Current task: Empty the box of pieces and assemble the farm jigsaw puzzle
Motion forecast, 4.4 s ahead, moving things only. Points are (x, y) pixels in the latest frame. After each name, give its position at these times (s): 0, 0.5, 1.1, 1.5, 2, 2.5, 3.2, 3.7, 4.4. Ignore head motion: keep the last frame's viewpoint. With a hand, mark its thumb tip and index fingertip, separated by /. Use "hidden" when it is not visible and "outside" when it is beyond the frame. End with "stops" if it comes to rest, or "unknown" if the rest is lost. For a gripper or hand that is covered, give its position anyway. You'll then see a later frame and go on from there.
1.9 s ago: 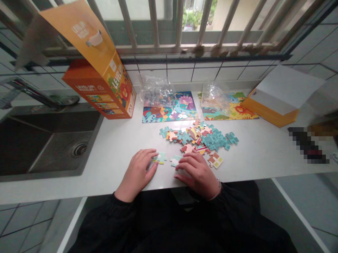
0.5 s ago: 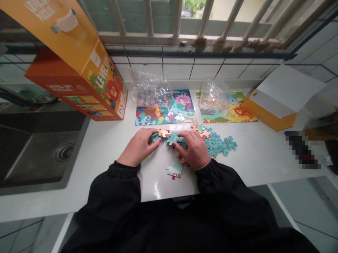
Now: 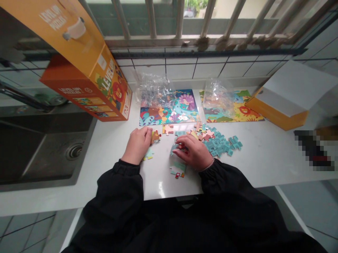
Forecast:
yellow and tan puzzle piece: hidden hidden (186, 138) (175, 143) (165, 139) stops
left hand: (151, 130)/(151, 137) (172, 149)/(172, 140) (172, 146)/(171, 134) (172, 145)/(172, 144) (168, 153)/(169, 149) (179, 154)/(183, 147) (184, 159)/(185, 158) (177, 150)/(180, 148) (182, 153)/(178, 160)
right hand: (174, 151)/(175, 145) (178, 144)/(177, 144) (181, 139)/(181, 139) (192, 138)/(187, 136) (186, 151)/(190, 147) (248, 141)/(248, 140) (234, 146)/(233, 140) (219, 157)/(221, 140) (230, 146)/(223, 143)

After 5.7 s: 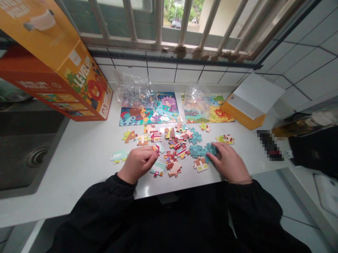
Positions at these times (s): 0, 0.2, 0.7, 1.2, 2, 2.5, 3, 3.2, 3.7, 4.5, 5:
pink and green puzzle piece: (212, 148) (218, 150) (222, 150) (225, 151) stops
plain mint corner puzzle piece: hidden hidden hidden hidden hidden hidden (217, 155) (222, 162) hidden hidden hidden
right hand: (209, 152)/(211, 145) (213, 149)/(214, 147) (213, 145)/(214, 141) (229, 152)/(228, 151) (199, 150)/(197, 147) (207, 161)/(200, 156) (224, 159)/(222, 158) (226, 167)/(225, 168) (207, 154)/(206, 143) (204, 146)/(203, 140) (197, 140)/(198, 132)

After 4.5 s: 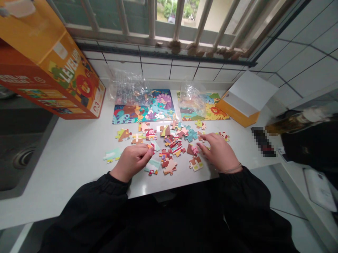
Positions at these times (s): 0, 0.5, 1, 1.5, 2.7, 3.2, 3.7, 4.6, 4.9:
green puzzle piece with animal print: (191, 134) (194, 132) (218, 130) (231, 123) (222, 128) stops
left hand: (153, 151)/(145, 162) (152, 150)/(144, 162) (152, 150)/(145, 162) (153, 150)/(144, 162) (152, 150)/(145, 162) (152, 150)/(144, 162) (152, 151)/(144, 163) (160, 149)/(162, 144) (164, 159)/(167, 154)
right hand: (199, 144)/(199, 137) (193, 137)/(193, 130) (219, 131)/(217, 130) (232, 126)/(231, 125) (187, 135)/(189, 132) (193, 139)/(192, 135) (190, 136)/(193, 135) (176, 145)/(172, 138) (180, 149)/(178, 139)

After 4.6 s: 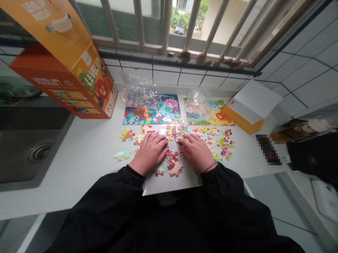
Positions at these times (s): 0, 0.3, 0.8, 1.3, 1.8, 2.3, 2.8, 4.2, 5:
mint puzzle piece with red ring: (161, 169) (161, 169) (161, 169) (161, 169) (162, 164) (164, 160) (164, 160) (167, 165) (166, 166)
peach and brown puzzle piece: (175, 168) (175, 168) (175, 168) (175, 168) (175, 167) (174, 167) (216, 150) hidden hidden
left hand: (168, 150)/(169, 145) (172, 159)/(175, 155) outside (167, 194)/(160, 222) (159, 184)/(164, 170) (163, 182)/(166, 166) (164, 179)/(166, 166) (168, 179)/(170, 171) (159, 164)/(159, 153)
right hand: (183, 147)/(178, 141) (187, 151)/(185, 141) outside/(146, 217) unknown

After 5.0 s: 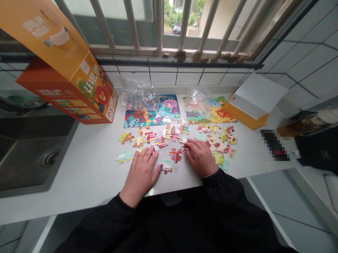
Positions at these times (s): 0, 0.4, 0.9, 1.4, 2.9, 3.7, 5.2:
left hand: (160, 165)/(160, 154) (159, 162)/(157, 153) (159, 161)/(157, 152) (163, 168)/(167, 161) (164, 168)/(167, 166) (163, 165)/(162, 153) (159, 159)/(156, 147)
right hand: (187, 149)/(184, 144) (191, 150)/(189, 143) (207, 160)/(204, 152) (211, 144)/(209, 137) (203, 136)/(205, 126) (171, 145)/(172, 132) (175, 146)/(175, 132)

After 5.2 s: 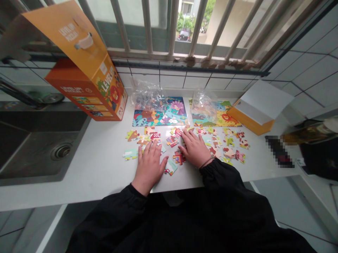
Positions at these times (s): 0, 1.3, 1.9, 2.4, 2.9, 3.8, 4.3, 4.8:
left hand: (166, 157)/(163, 145) (177, 143)/(175, 136) (180, 146)/(180, 136) (186, 152)/(189, 147) (182, 147)/(185, 142) (148, 177)/(148, 181) (144, 172)/(145, 171) (160, 181)/(164, 175)
right hand: (180, 146)/(181, 133) (189, 132)/(189, 125) (197, 136)/(193, 131) (190, 154)/(192, 145) (214, 150)/(211, 144) (190, 143)/(192, 131) (200, 156)/(201, 143) (214, 185)/(213, 175)

